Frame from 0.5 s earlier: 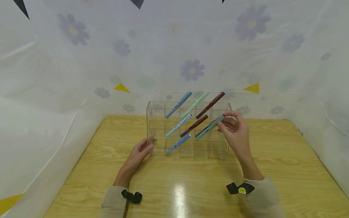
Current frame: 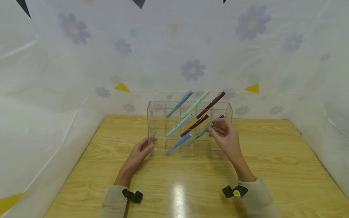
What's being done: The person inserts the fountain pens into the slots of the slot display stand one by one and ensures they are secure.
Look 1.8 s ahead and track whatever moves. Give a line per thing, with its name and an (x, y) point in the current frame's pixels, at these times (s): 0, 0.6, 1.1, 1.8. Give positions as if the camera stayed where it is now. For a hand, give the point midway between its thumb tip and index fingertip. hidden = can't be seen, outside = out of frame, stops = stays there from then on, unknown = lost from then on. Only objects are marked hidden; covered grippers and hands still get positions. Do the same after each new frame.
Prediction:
gray-green fountain pen: (201, 134) (195, 139) (194, 143) (194, 144)
right hand: (211, 126) (205, 133) (204, 137) (207, 138)

